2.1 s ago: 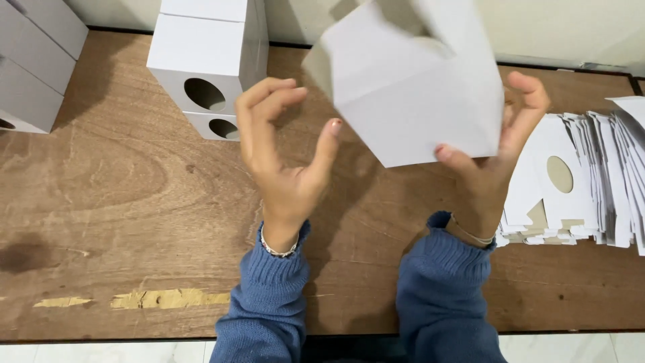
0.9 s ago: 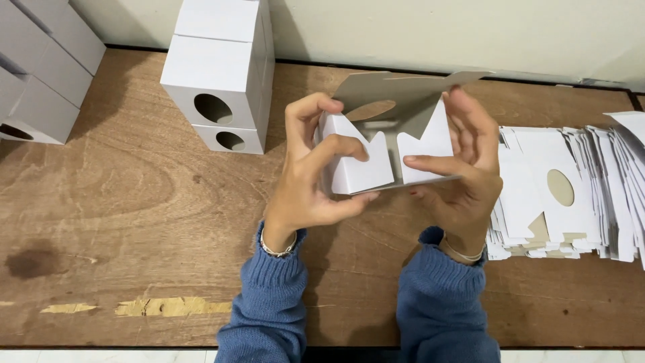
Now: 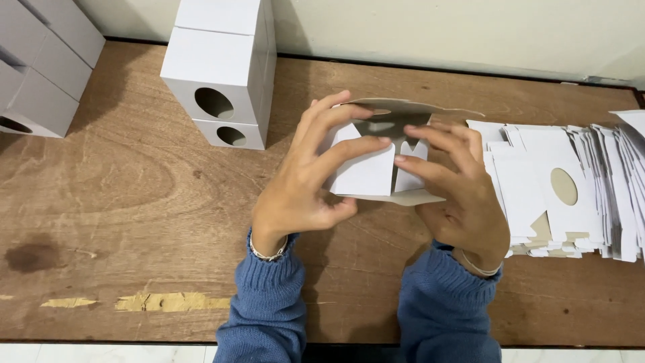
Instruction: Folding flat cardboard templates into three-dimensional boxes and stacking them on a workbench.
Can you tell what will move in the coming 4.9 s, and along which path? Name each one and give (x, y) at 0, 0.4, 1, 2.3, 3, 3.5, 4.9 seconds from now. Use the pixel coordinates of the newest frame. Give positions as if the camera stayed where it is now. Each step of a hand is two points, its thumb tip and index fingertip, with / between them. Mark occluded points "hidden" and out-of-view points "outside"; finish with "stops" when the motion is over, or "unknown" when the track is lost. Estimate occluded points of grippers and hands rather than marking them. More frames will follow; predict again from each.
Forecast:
white cardboard box with oval window: (388, 153) (395, 159) (391, 169) (377, 142) (360, 122) (371, 122) (362, 126)
left hand: (364, 194)/(385, 145) (363, 195)/(374, 154) (326, 243)/(332, 235) (362, 149)/(337, 121) (340, 142)/(292, 124) (365, 173)/(329, 172) (347, 130)/(311, 122)
right hand: (428, 193)/(397, 162) (422, 183)/(437, 146) (452, 172)/(437, 194) (397, 212)/(447, 119) (403, 204)/(421, 170) (378, 176)/(393, 171) (402, 178)/(440, 176)

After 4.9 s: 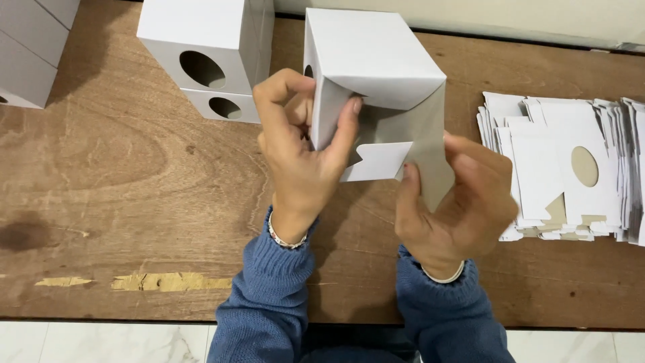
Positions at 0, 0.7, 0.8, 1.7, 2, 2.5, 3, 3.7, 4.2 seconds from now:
white cardboard box with oval window: (373, 96) (406, 97) (410, 97) (432, 84) (381, 84) (463, 57) outside outside outside
left hand: (354, 102)/(311, 92) (396, 197)/(357, 149) (402, 191)/(370, 140) (380, 163)/(332, 44) (383, 155)/(378, 76) (377, 126)/(375, 83) outside outside outside
right hand: (417, 159)/(467, 160) (430, 190)/(411, 129) (415, 156)/(429, 106) (439, 150)/(475, 75) (479, 146)/(514, 58) (462, 126)/(546, 59) outside outside outside

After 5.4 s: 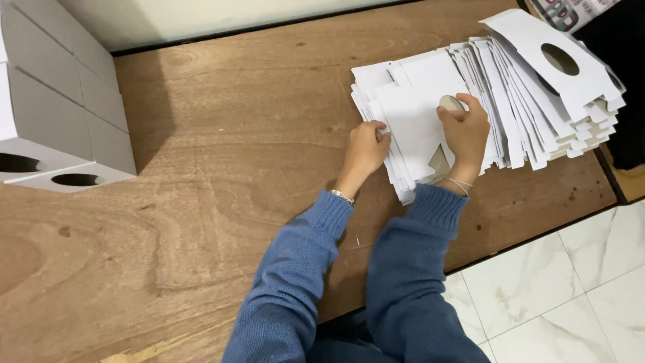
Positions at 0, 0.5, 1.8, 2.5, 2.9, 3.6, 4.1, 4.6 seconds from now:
white cardboard box with oval window: (428, 126) (426, 124) (207, 155) (235, 145) (243, 172) (214, 195) (218, 196) (217, 203)
left hand: (389, 137)/(386, 131) (404, 134)/(397, 138) (122, 219)/(68, 193) (70, 217)/(108, 220) (122, 327)/(34, 261) (187, 298)/(142, 241) (178, 307)/(151, 234) (186, 293)/(172, 227)
right hand: (443, 110)/(459, 97) (434, 112)/(441, 109) (226, 205)/(241, 206) (339, 114)/(341, 145) (340, 130)/(319, 103) (279, 286)/(256, 202) (273, 281)/(256, 114) (257, 221)/(257, 186)

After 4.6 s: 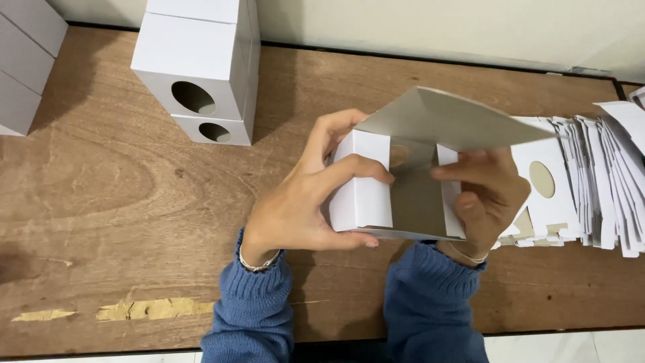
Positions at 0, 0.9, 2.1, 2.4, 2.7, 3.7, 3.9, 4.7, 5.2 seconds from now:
white cardboard box with oval window: (403, 176) (382, 175) (379, 168) (377, 168) (378, 187) (401, 133) (414, 140) (386, 208) (372, 159)
left hand: (381, 240)/(387, 180) (372, 226)/(349, 136) (384, 207)/(380, 158) (393, 209)/(385, 146) (391, 233)/(389, 141) (374, 195)/(358, 148) (380, 203)/(371, 159) (334, 157)/(350, 129) (365, 156)/(338, 134)
right hand: (468, 196)/(441, 173) (448, 211)/(439, 206) (403, 205)/(393, 186) (395, 206)/(392, 158) (390, 228)/(413, 142) (442, 191)/(493, 125) (439, 195)/(471, 136) (429, 238)/(433, 195) (438, 196)/(443, 203)

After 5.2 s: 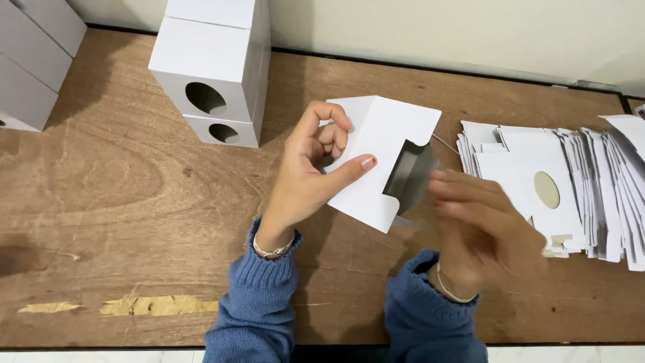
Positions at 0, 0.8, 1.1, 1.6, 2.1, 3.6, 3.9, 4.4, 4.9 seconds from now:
white cardboard box with oval window: (378, 161) (362, 148) (360, 132) (352, 120) (361, 131) (389, 134) (393, 133) (352, 130) (358, 79)
left hand: (372, 158)/(345, 136) (341, 144)/(311, 143) (350, 164)/(317, 165) (362, 165)/(346, 170) (376, 180)/(357, 181) (363, 157)/(337, 117) (366, 161)/(336, 111) (357, 188)/(352, 118) (346, 128)/(349, 103)
right hand: (442, 199)/(447, 205) (377, 267)/(413, 165) (390, 171)/(438, 156) (382, 150)/(413, 153) (438, 158)/(399, 147) (401, 150)/(439, 88) (406, 152)/(445, 89) (437, 180)/(404, 106) (373, 133)/(405, 91)

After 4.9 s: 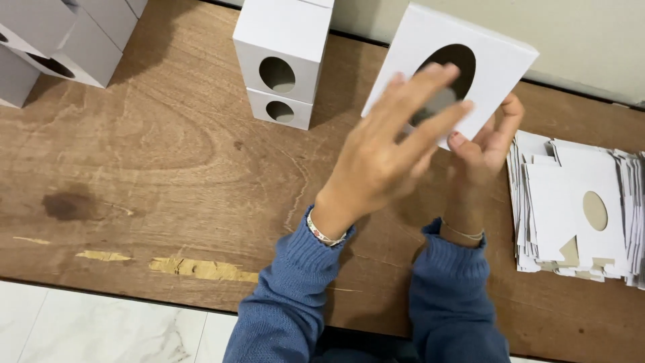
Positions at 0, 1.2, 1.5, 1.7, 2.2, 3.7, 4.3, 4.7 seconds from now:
white cardboard box with oval window: (448, 79) outside outside stops
white cardboard box template with oval window: (574, 214) (574, 214) (574, 214) (574, 214) (574, 214) (549, 184) (479, 140) (503, 165)
left hand: (435, 126)/(461, 103) (253, 3)/outside outside outside (558, 179)/(557, 161) (465, 214)/(486, 105) (398, 134)/(388, 144) (391, 158)/(381, 178)
right hand: (454, 135)/(497, 96) (342, 12)/outside (354, 18)/outside (401, 28)/outside (644, 177)/outside (548, 259)/(519, 191) (570, 154)/(544, 161) (605, 189)/(569, 193)

